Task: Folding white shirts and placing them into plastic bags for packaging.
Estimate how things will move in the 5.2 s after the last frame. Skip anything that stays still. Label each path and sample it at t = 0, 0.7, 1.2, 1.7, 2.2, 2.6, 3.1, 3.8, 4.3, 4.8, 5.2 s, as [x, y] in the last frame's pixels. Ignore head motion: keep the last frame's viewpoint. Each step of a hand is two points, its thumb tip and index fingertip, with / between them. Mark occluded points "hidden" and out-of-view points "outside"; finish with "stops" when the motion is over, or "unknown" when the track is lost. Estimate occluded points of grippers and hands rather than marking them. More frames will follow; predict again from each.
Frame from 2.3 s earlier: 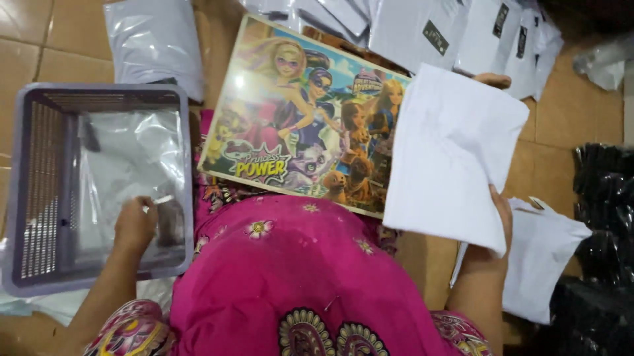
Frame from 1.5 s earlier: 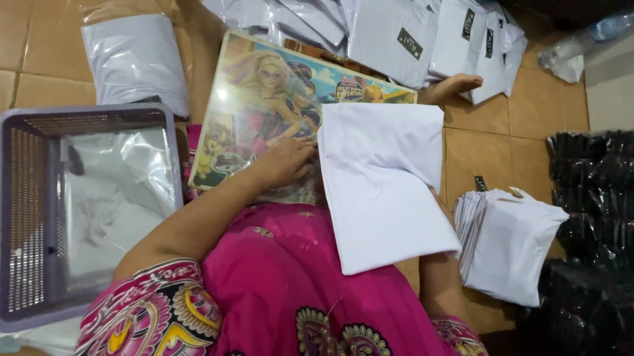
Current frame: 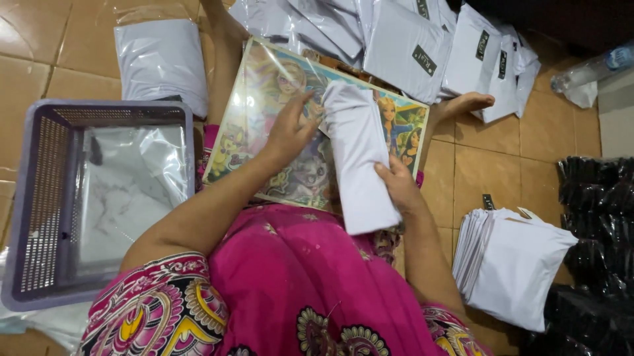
folded white shirt: [360, 156] [400, 180] [388, 205] [392, 214] [414, 208] [391, 212] [381, 203] [366, 191] [364, 171] [352, 148] [335, 147]
clear plastic bag: [292, 114] [295, 113] [295, 112] [291, 113] [283, 113] [280, 114] [277, 116] [294, 113] [320, 112] [333, 113] [337, 118]
left hand: [318, 119]/[314, 92] [299, 159]/[301, 155] [352, 205]/[377, 174] [354, 161]/[365, 145] [295, 188]/[306, 177] [314, 183]/[322, 160] [312, 162]/[310, 158] [330, 148]/[326, 144] [304, 139]/[293, 136] [306, 157]/[306, 161] [295, 145]/[300, 153]
right hand: [375, 164]/[374, 154] [424, 189]/[418, 177] [417, 214]/[408, 197] [408, 215]/[401, 203] [437, 216]/[431, 208] [414, 218]/[409, 207] [402, 206]/[396, 194] [376, 192]/[372, 187] [379, 178]/[378, 176] [368, 156]/[365, 155] [376, 152]/[375, 162]

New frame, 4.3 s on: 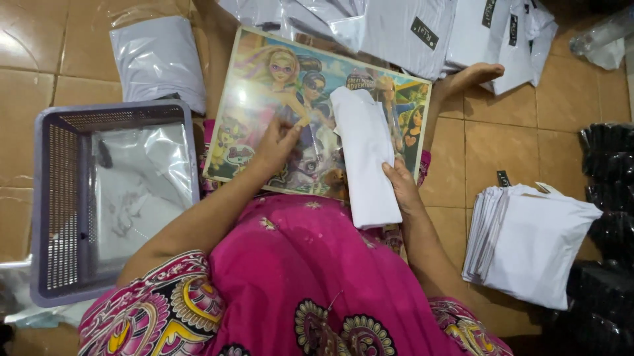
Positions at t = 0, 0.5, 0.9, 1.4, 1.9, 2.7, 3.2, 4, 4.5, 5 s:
folded white shirt: [367, 156] [353, 133] [335, 134] [335, 134] [323, 134] [330, 137] [331, 136] [383, 97] [336, 95] [326, 92]
clear plastic bag: [317, 99] [331, 99] [334, 104] [338, 105] [327, 109] [333, 118] [333, 122] [384, 88] [340, 105] [328, 103]
left hand: [302, 128]/[292, 126] [307, 147]/[308, 151] [293, 135]/[300, 143] [294, 146]/[295, 139] [280, 144]/[282, 148] [281, 157]/[280, 155] [283, 148]/[282, 152] [288, 47]/[287, 55] [307, 179]/[305, 175] [295, 164]/[315, 154]
right hand: [383, 163]/[381, 161] [370, 141]/[367, 140] [378, 136]/[378, 147] [386, 154]/[398, 138] [374, 151]/[372, 154] [363, 176]/[364, 178] [364, 176]/[365, 177] [510, 75]/[507, 84] [428, 131]/[424, 122] [360, 175]/[356, 171]

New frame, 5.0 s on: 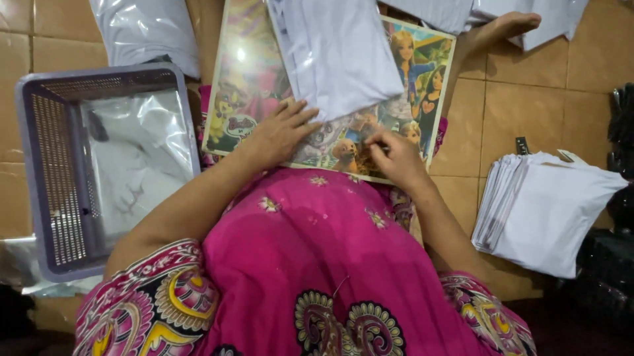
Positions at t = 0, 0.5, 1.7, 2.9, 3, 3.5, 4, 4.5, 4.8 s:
folded white shirt: [335, 51] [337, 45] [337, 62] [325, 81] [324, 85] [325, 94] [310, 71] [302, 108] outside
clear plastic bag: [337, 64] [337, 59] [336, 69] [325, 81] [324, 85] [325, 94] [310, 71] [302, 108] outside
left hand: [300, 135]/[321, 124] [305, 134]/[322, 126] [283, 158]/[298, 142] [271, 133]/[272, 115] [267, 128]/[273, 119] [288, 169]/[291, 123] [246, 85]/[247, 80] [276, 108]/[266, 89] outside
right hand: [371, 148]/[367, 143] [332, 155]/[331, 150] [405, 200]/[403, 186] [376, 137]/[382, 132] [378, 136]/[382, 131] [355, 142]/[356, 142] [407, 149]/[399, 144] [390, 159]/[384, 154] [393, 158]/[386, 155]

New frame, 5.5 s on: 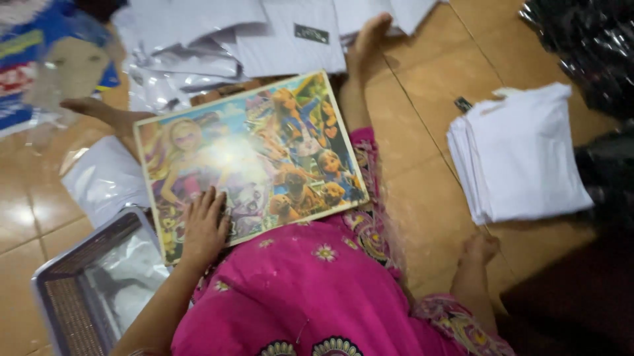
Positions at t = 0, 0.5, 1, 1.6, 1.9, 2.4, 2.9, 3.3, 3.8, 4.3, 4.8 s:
stack of folded white shirts: [518, 156] [518, 156] [513, 155] [511, 154] [509, 152] [507, 153] [508, 152] [507, 152] [509, 153] [507, 150] [499, 152]
folded white shirt: [529, 154] [529, 154] [524, 153] [519, 151] [518, 150] [517, 150] [516, 150] [515, 149] [517, 150] [515, 148] [506, 149]
right hand: [481, 234]/[485, 233] [482, 216]/[487, 217] [477, 212]/[480, 216] [472, 203]/[481, 211] [471, 202]/[474, 207] [468, 203]/[476, 211] [464, 198]/[471, 204] [462, 196]/[471, 203] [458, 194]/[465, 196] [449, 191]/[459, 194] [431, 185]/[435, 186]

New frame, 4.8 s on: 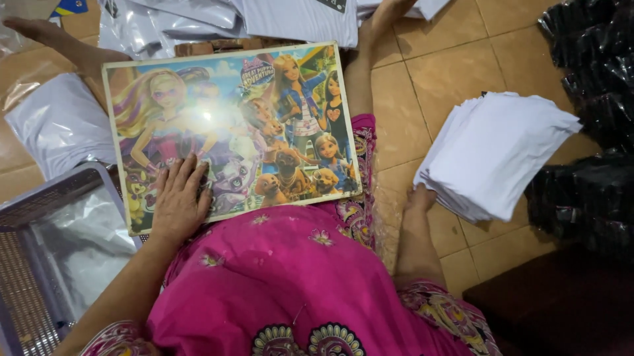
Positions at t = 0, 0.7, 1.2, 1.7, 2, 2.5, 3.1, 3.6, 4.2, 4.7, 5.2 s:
stack of folded white shirts: [492, 158] [433, 170] [400, 187] stops
folded white shirt: [500, 156] [449, 166] [438, 165] [438, 165] [438, 165] [438, 165] [436, 173] [438, 171] [452, 152] [260, 118] [230, 145]
clear plastic bag: hidden hidden hidden [103, 267] [97, 265] [98, 264] [166, 182] [210, 153] [164, 155] [121, 171] [86, 179]
left hand: [211, 189]/[206, 162] [216, 191]/[211, 163] [192, 202]/[187, 175] [148, 303]/[128, 299] [140, 306]/[127, 297] [97, 296]/[102, 300] [163, 189]/[166, 162] [240, 197]/[243, 178] [237, 191]/[240, 177] [167, 164]/[208, 153] [202, 182]/[187, 161]
right hand: [420, 181]/[424, 182] [361, 196]/[353, 211] [377, 229]/[374, 231] [375, 228]/[377, 225] [345, 245]/[359, 248] [456, 186]/[467, 185] [445, 202]/[468, 206] [442, 195]/[453, 199] [483, 179]/[482, 170] [291, 135]/[295, 132] [262, 155]/[265, 134]

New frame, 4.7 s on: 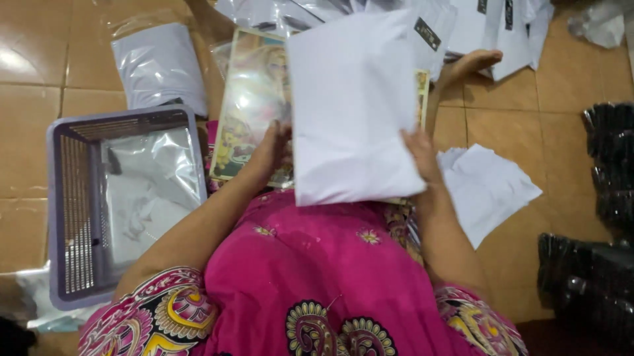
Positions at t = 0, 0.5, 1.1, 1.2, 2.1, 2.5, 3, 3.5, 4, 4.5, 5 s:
folded white shirt: [355, 109] [312, 125] [335, 120] [338, 121] [420, 158] [425, 173] [372, 160] [364, 169] [376, 158] [361, 140] [334, 127]
clear plastic bag: [258, 109] [236, 104] [236, 104] [236, 104] [279, 99] [272, 105] [269, 102] [267, 97] [305, 97] [312, 96] [299, 97]
left hand: [277, 119]/[304, 124] [293, 146]/[280, 125] [335, 129]/[331, 113] [328, 132]/[329, 116] [313, 149]/[311, 145] [312, 150]/[307, 139] [303, 132]/[301, 129] [316, 123]/[317, 116] [323, 120]/[323, 108] [316, 143]/[319, 145] [304, 141]/[308, 142]
right hand: [395, 129]/[394, 127] [347, 141]/[354, 124] [344, 131]/[346, 124] [349, 129]/[350, 123] [442, 162]/[436, 148] [453, 179]/[444, 160] [388, 156]/[383, 150] [371, 161]/[367, 159] [388, 156]/[387, 159] [376, 141]/[375, 143] [356, 130]/[352, 124]

